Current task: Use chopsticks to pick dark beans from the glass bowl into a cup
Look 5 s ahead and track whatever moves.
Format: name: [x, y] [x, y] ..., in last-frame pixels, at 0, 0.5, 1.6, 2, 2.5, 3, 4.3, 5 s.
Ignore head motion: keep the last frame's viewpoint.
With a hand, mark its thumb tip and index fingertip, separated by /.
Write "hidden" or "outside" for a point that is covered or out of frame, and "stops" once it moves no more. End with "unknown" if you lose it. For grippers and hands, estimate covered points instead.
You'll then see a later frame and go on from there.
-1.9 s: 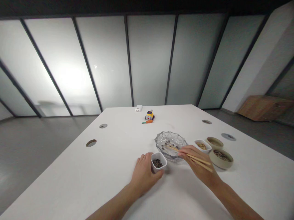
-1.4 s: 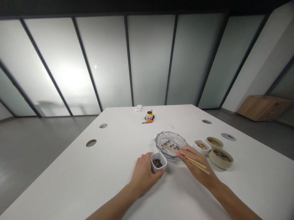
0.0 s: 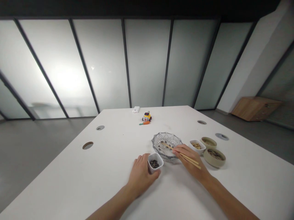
pair of wooden chopsticks: [182, 155] [182, 155] [179, 154] [178, 153] [180, 150] [183, 149] [181, 154] [180, 155]
right hand: [175, 152]/[172, 154] [174, 152]/[172, 154] [173, 151]/[170, 152] [171, 150]/[168, 149] [172, 146]/[170, 149] [175, 144]/[173, 147] [174, 150]/[172, 152] [172, 151]/[170, 154]

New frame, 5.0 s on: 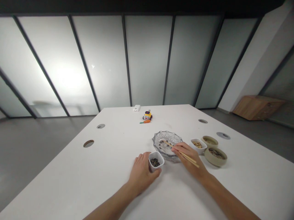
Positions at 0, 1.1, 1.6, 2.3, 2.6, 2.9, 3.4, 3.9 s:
pair of wooden chopsticks: [181, 153] [180, 154] [187, 150] [186, 151] stops
right hand: [173, 150]/[171, 153] [172, 151]/[170, 153] [180, 145]/[177, 147] [179, 148]/[177, 148] stops

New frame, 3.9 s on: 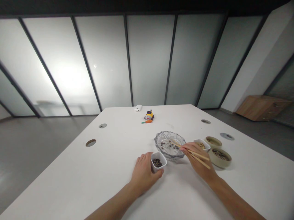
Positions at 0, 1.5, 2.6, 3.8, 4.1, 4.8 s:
white square cup of dark beans: [158, 162] [159, 162] [165, 201] [152, 171] [155, 173] [158, 176]
pair of wooden chopsticks: [190, 153] [200, 149] [158, 162] [199, 159] [201, 147] [185, 151]
dark bean: hidden [138, 156] [134, 157] [151, 161] hidden hidden
left hand: [159, 170]/[155, 161] [160, 171]/[156, 163] outside/[160, 190] [152, 183]/[150, 172] [155, 185]/[153, 173] [156, 189]/[155, 175]
right hand: [182, 149]/[180, 150] [194, 140]/[190, 146] [150, 158]/[149, 163] [188, 154]/[184, 157] [190, 141]/[187, 145] [178, 147]/[176, 150]

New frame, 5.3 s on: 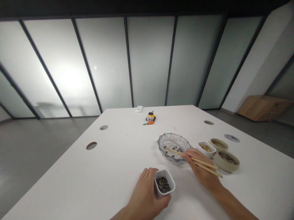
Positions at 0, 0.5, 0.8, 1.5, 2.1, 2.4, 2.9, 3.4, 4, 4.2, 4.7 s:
pair of wooden chopsticks: [192, 159] [189, 160] [191, 159] [191, 159] [190, 161] [192, 160] [188, 158] [192, 159] [192, 158] [197, 157] [198, 157]
right hand: [184, 155]/[181, 157] [180, 154]/[178, 157] [182, 154]/[179, 155] [182, 153]/[179, 155] [180, 155]/[179, 158] [181, 155]/[180, 157] [179, 153]/[177, 156] [183, 154]/[182, 156] [184, 154]/[182, 157] [186, 152]/[184, 155] [187, 151]/[185, 149]

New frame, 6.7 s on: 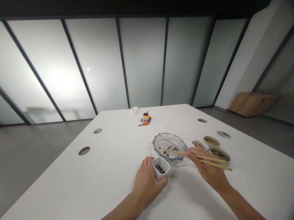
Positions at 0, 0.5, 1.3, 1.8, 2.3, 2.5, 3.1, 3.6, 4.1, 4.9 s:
pair of wooden chopsticks: [199, 158] [194, 160] [195, 160] [197, 160] [206, 155] [198, 159] [197, 159] [202, 158] [200, 160] [202, 160]
right hand: [188, 152]/[186, 156] [183, 156]/[181, 159] [184, 155]/[183, 159] [186, 154]/[184, 157] [196, 147]/[192, 151] [188, 153]/[186, 154] [185, 153]/[183, 156] [190, 151]/[188, 155] [185, 155]/[186, 158] [187, 155]/[188, 158]

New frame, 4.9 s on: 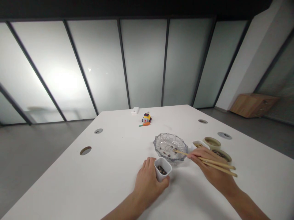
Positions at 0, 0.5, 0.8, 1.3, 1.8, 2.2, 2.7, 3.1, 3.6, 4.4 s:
pair of wooden chopsticks: [204, 161] [203, 161] [203, 160] [200, 160] [210, 158] [217, 158] [199, 157] stops
right hand: [189, 155]/[190, 159] [188, 155]/[190, 159] [189, 154]/[190, 157] [187, 155]/[188, 158] [195, 151]/[193, 153] [199, 149]/[195, 153] [188, 152]/[187, 154] stops

